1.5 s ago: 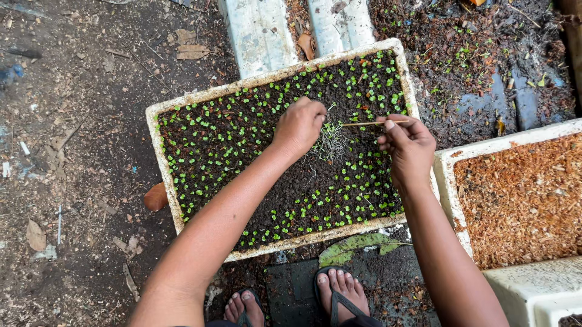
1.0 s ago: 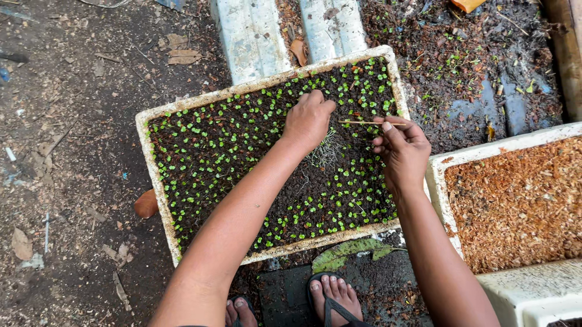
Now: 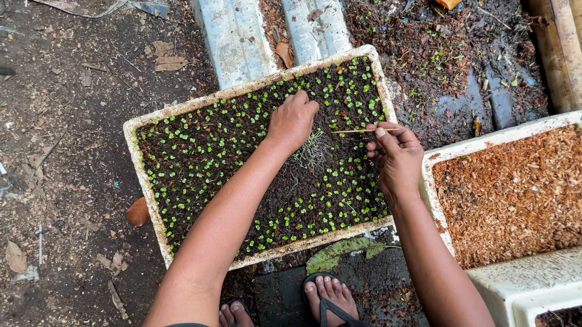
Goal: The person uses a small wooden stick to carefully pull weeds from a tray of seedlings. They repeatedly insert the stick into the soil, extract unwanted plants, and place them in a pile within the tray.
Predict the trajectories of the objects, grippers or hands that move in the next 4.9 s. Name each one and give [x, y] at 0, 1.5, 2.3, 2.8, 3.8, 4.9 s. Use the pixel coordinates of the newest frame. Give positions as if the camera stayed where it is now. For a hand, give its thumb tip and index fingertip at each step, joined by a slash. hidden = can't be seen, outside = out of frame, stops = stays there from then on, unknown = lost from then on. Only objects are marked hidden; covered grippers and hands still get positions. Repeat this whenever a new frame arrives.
thin wooden stick: [365, 131] [333, 169] [312, 182] [309, 186] [278, 207] [227, 204]
tiny green seedling: hidden [299, 166] [282, 177] [280, 185] [218, 233] [176, 212]
left hand: [309, 113]/[313, 114] [293, 158]/[294, 153] [275, 180]/[277, 171] [273, 184]/[276, 182] [207, 227]/[213, 228] [168, 208]/[171, 206]
right hand: [379, 128]/[382, 125] [308, 170]/[306, 166] [286, 182]/[288, 180] [283, 187]/[285, 185] [253, 215]/[252, 189] [230, 197]/[226, 191]

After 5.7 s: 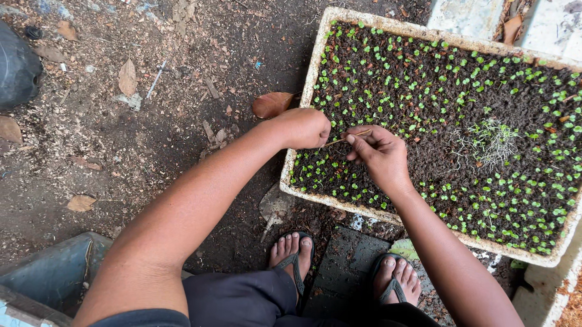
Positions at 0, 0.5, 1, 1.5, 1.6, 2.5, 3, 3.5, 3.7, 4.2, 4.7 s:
thin wooden stick: [346, 138] [344, 140] [345, 140] [343, 144] [349, 145] [541, 166] [516, 151] [521, 166] [523, 168] [538, 173] [410, 144]
tiny green seedling: hidden hidden hidden hidden hidden hidden hidden [460, 157] [459, 160] [451, 146] [352, 138]
left hand: [324, 145]/[322, 148] [321, 136]/[314, 141] [322, 135]/[316, 141] [333, 106]/[332, 112] [342, 95]/[334, 106] [459, 122]/[461, 123] [456, 139]/[455, 142] [454, 157]/[458, 153] [455, 153]/[454, 154] [442, 139]/[439, 137] [346, 130]/[344, 133]
right hand: [351, 138]/[350, 133] [348, 139]/[348, 134] [349, 138]/[349, 134] [337, 146]/[338, 143] [347, 143]/[351, 137] [563, 171]/[563, 168] [532, 149]/[530, 146] [536, 163]/[535, 161] [539, 165]/[538, 163] [559, 175]/[557, 172] [423, 142]/[424, 135]

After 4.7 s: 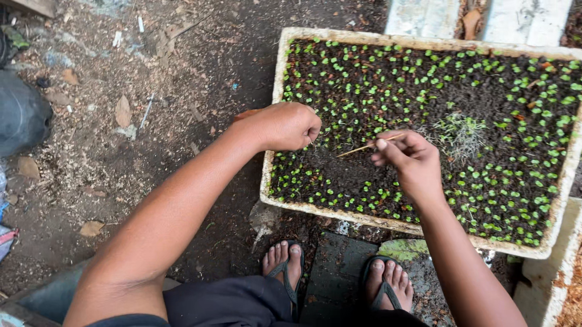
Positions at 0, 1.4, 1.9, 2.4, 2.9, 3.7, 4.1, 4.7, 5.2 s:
thin wooden stick: [369, 146] [326, 149] [322, 155] [460, 153] [500, 162] [493, 160] [481, 160] [512, 161] [414, 153]
tiny green seedling: hidden hidden hidden hidden hidden hidden [438, 160] [434, 139] [318, 143]
left hand: [308, 139]/[307, 141] [297, 147]/[298, 151] [305, 114]/[302, 125] [364, 110]/[361, 109] [424, 161]/[425, 162] [434, 157]/[437, 153] [434, 157]/[436, 152] [424, 139]/[423, 135] [313, 139]/[312, 135]
right hand: [380, 143]/[381, 136] [332, 148]/[330, 143] [318, 158]/[316, 155] [478, 156]/[482, 153] [511, 162]/[515, 161] [501, 159]/[504, 154] [494, 160]/[496, 156] [525, 161]/[527, 160] [423, 151]/[426, 145]

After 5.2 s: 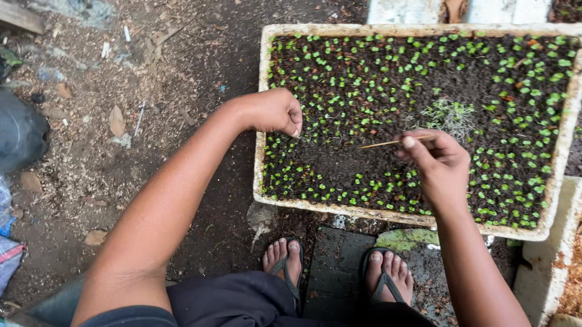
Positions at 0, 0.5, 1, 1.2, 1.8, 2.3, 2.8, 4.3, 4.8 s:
thin wooden stick: [397, 142] [333, 136] [327, 136] [325, 137] [318, 142] [452, 107] hidden [484, 124] [509, 118]
left hand: [298, 135]/[297, 131] [309, 154]/[305, 156] [302, 134]/[298, 143] [301, 134]/[298, 143] [310, 129]/[306, 137] [345, 95]/[329, 100] [441, 96]/[437, 102] [404, 135]/[409, 130] [399, 136]/[404, 132]
right hand: [405, 140]/[408, 133] [339, 134]/[340, 126] [332, 133]/[332, 126] [329, 132]/[329, 126] [320, 141]/[318, 139] [466, 104]/[468, 103] [243, 112]/[228, 129] [493, 120]/[494, 113] [533, 114]/[530, 109]

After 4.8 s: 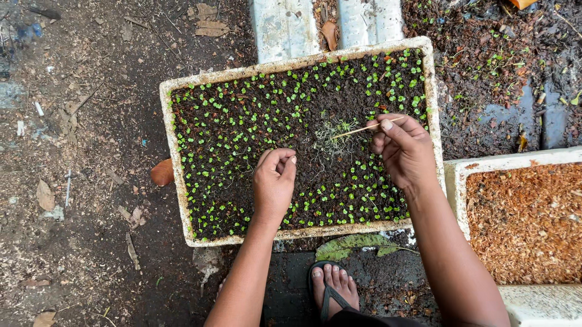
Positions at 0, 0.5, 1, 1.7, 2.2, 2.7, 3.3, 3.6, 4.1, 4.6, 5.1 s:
thin wooden stick: [367, 128] [389, 117] [403, 116] [383, 123] [265, 101] [246, 182] [233, 180] [234, 181] [230, 182] [227, 185] [398, 152]
tiny green seedling: hidden hidden hidden [245, 139] [151, 179] [197, 189] hidden hidden hidden hidden hidden
left hand: [291, 160]/[293, 155] [306, 152]/[312, 147] [337, 123]/[341, 124] [240, 130]/[233, 115] [142, 176]/[137, 161] [190, 187]/[195, 169] [208, 187]/[213, 174] [208, 187]/[212, 173] [204, 184]/[210, 172] [195, 172]/[192, 174] [252, 120]/[253, 123]
right hand: [383, 122]/[380, 118] [404, 111]/[402, 109] [420, 109]/[420, 108] [400, 115]/[401, 111] [259, 112]/[262, 106] [254, 178]/[256, 174] [237, 178]/[238, 173] [242, 175]/[243, 170] [234, 179]/[235, 176] [230, 183]/[234, 182] [412, 158]/[415, 157]

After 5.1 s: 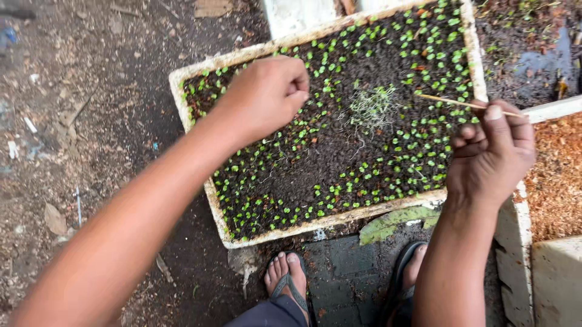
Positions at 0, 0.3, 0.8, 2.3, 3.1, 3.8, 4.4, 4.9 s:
thin wooden stick: [471, 105] [426, 121] [416, 117] [411, 108] [395, 114] [402, 109] [319, 157] [288, 166]
tiny green seedling: hidden hidden hidden [378, 86] [364, 105] [339, 114] [265, 173] hidden
left hand: [300, 94]/[301, 98] [334, 123]/[337, 122] [341, 92]/[349, 92] [374, 89]/[375, 84] [364, 98]/[363, 95] [334, 107]/[337, 104] [252, 166]/[256, 176] [255, 180]/[260, 184]
right hand: [491, 108]/[495, 107] [445, 119]/[445, 117] [431, 120]/[433, 114] [428, 104]/[431, 103] [362, 117]/[372, 104] [385, 104]/[392, 96] [331, 150]/[323, 147] [289, 166]/[289, 158]

